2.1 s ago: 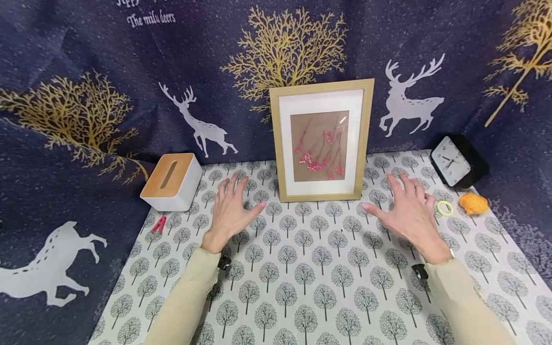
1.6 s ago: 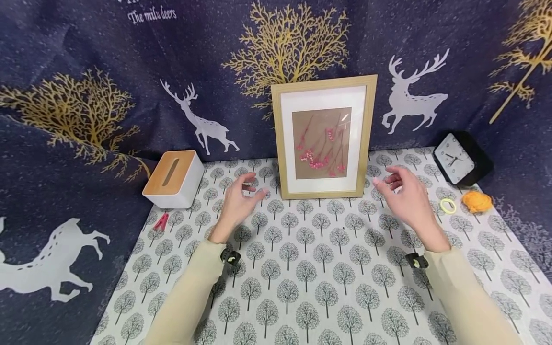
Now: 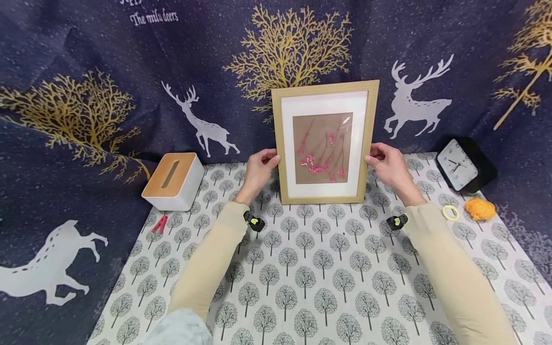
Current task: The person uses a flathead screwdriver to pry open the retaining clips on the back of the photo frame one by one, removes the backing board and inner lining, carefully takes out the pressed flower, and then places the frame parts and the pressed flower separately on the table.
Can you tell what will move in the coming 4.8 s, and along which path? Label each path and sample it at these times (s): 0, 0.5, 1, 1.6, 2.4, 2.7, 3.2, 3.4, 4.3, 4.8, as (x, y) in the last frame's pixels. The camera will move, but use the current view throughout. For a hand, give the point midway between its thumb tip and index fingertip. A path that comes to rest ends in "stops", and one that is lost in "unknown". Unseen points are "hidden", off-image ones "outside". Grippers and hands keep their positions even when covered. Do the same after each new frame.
wooden photo frame: (323, 146) (323, 150) (326, 159) (330, 187) (320, 233) (320, 238) (318, 242) stops
left hand: (279, 154) (273, 151) (270, 159) (272, 187) (270, 220) (271, 228) (274, 239) (274, 241) (271, 247) (272, 249)
right hand: (366, 152) (367, 157) (374, 166) (378, 183) (368, 232) (365, 242) (360, 256) (359, 256) (385, 251) (473, 282)

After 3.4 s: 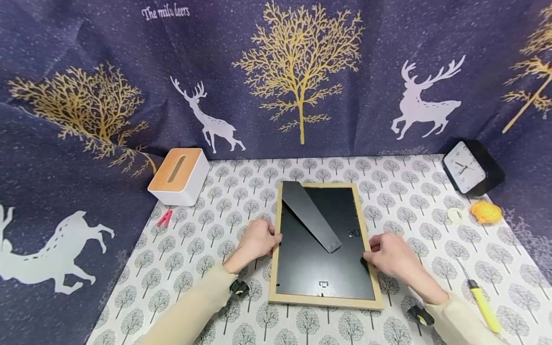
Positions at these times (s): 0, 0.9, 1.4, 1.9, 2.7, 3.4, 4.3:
yellow-handled flathead screwdriver: (479, 295) (479, 295) (477, 293) (474, 280) (324, 282) (308, 283) (305, 281)
right hand: (364, 255) (390, 252) (478, 285) (452, 270) (311, 289) (296, 291) (296, 289)

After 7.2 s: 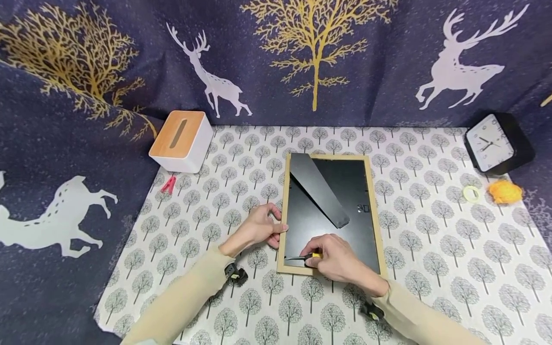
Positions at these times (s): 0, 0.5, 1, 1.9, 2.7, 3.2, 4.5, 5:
yellow-handled flathead screwdriver: (317, 256) (317, 255) (318, 255) (319, 255) (324, 190) (318, 188) (317, 187) (325, 191)
left hand: (284, 226) (284, 226) (284, 226) (285, 225) (287, 200) stops
right hand: (303, 262) (304, 261) (306, 262) (305, 261) (312, 193) (307, 189) (304, 188) (313, 191)

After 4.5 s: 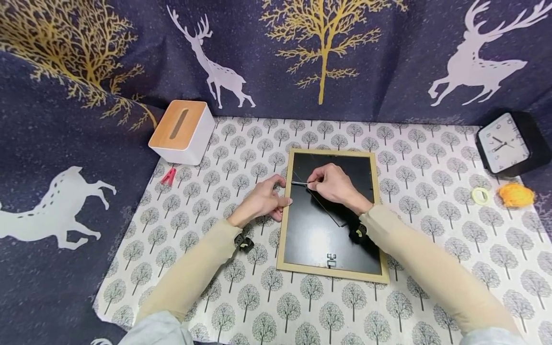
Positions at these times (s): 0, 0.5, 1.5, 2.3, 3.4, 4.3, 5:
wooden photo frame: (332, 211) (333, 212) (332, 216) (345, 219) stops
yellow-handled flathead screwdriver: (321, 184) (329, 189) (351, 202) (349, 200) (317, 208) stops
left hand: (289, 196) (288, 200) (282, 162) (267, 207) (283, 211) stops
right hand: (307, 185) (317, 189) (338, 201) (337, 201) (306, 210) stops

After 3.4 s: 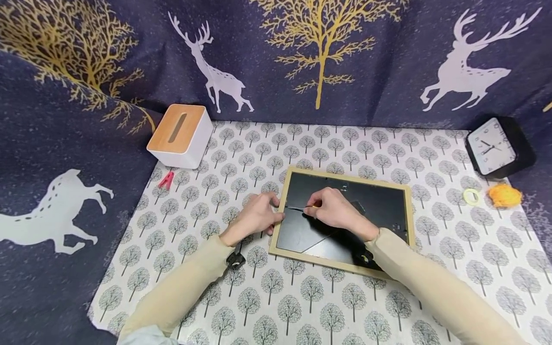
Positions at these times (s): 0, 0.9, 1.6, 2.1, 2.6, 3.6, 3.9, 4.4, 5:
yellow-handled flathead screwdriver: (316, 210) (315, 209) (315, 209) (315, 208) (313, 208) (316, 209) (314, 208) (316, 207) (340, 208)
left hand: (282, 213) (282, 214) (281, 214) (282, 214) (282, 214) (282, 214) (282, 214) (281, 215) (281, 184)
right hand: (305, 212) (305, 212) (307, 212) (306, 213) (303, 213) (305, 211) (302, 212) (306, 210) (328, 211)

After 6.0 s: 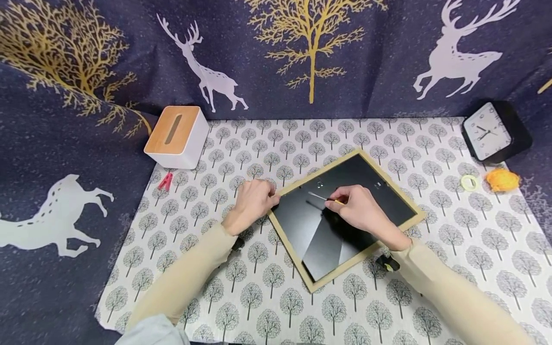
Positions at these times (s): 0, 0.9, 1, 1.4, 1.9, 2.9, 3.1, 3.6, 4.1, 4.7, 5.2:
yellow-handled flathead screwdriver: (339, 202) (327, 214) (325, 217) (320, 219) stops
left hand: (276, 198) (282, 233) (283, 236) (284, 231) stops
right hand: (326, 205) (317, 219) (315, 221) (310, 225) (310, 223) stops

